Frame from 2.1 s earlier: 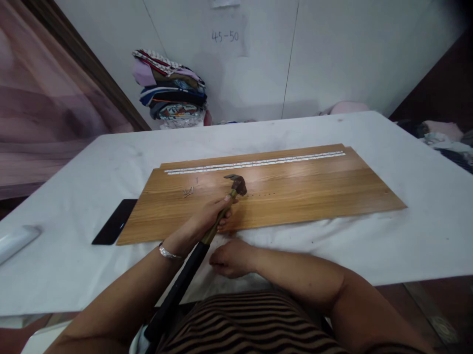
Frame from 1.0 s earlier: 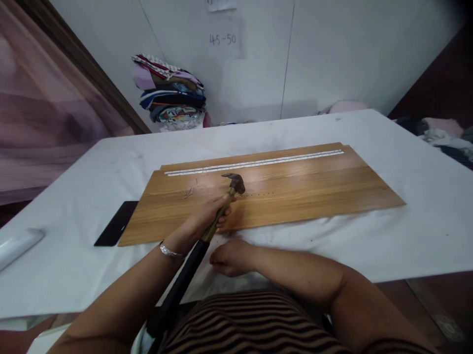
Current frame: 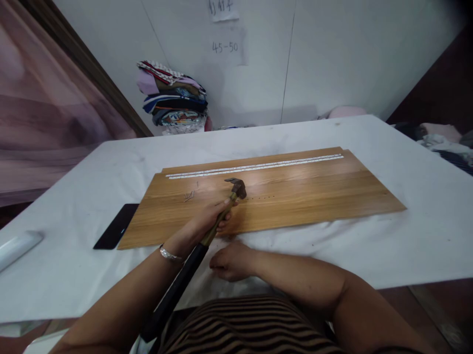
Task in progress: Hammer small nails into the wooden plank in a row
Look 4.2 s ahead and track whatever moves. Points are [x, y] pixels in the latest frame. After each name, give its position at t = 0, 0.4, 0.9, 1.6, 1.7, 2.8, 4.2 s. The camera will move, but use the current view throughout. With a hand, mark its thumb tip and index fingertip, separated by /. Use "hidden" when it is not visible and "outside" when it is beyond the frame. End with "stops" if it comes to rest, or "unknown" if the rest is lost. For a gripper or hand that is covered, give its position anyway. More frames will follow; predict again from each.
claw hammer with yellow and black handle: [208, 239] [209, 237] [208, 238] [207, 237] [207, 237] [207, 238] [225, 231]
left hand: [232, 199]/[237, 205] [233, 199]/[237, 204] [232, 198]/[236, 205] [232, 198]/[236, 205] [233, 199]/[236, 205] [232, 199]/[236, 205] [211, 193]/[214, 198]
right hand: [215, 273]/[218, 273] [214, 273]/[218, 274] [215, 273]/[217, 273] [214, 273]/[216, 272] [214, 272]/[216, 272] [214, 272]/[217, 273] [218, 225]/[216, 234]

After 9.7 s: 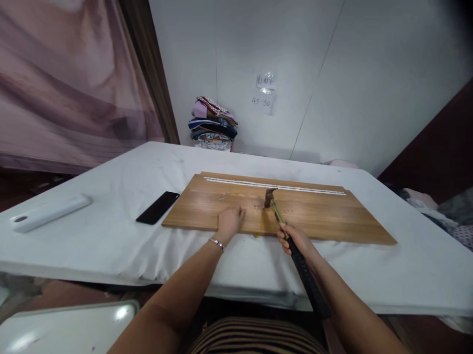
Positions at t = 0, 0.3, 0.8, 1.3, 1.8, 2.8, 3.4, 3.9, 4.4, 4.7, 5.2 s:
left hand: [243, 210]/[240, 215] [243, 210]/[240, 215] [244, 209]/[240, 215] [244, 209]/[240, 215] [243, 209]/[240, 215] [243, 211]/[240, 215] [228, 190]/[226, 193] [228, 189]/[230, 191] unknown

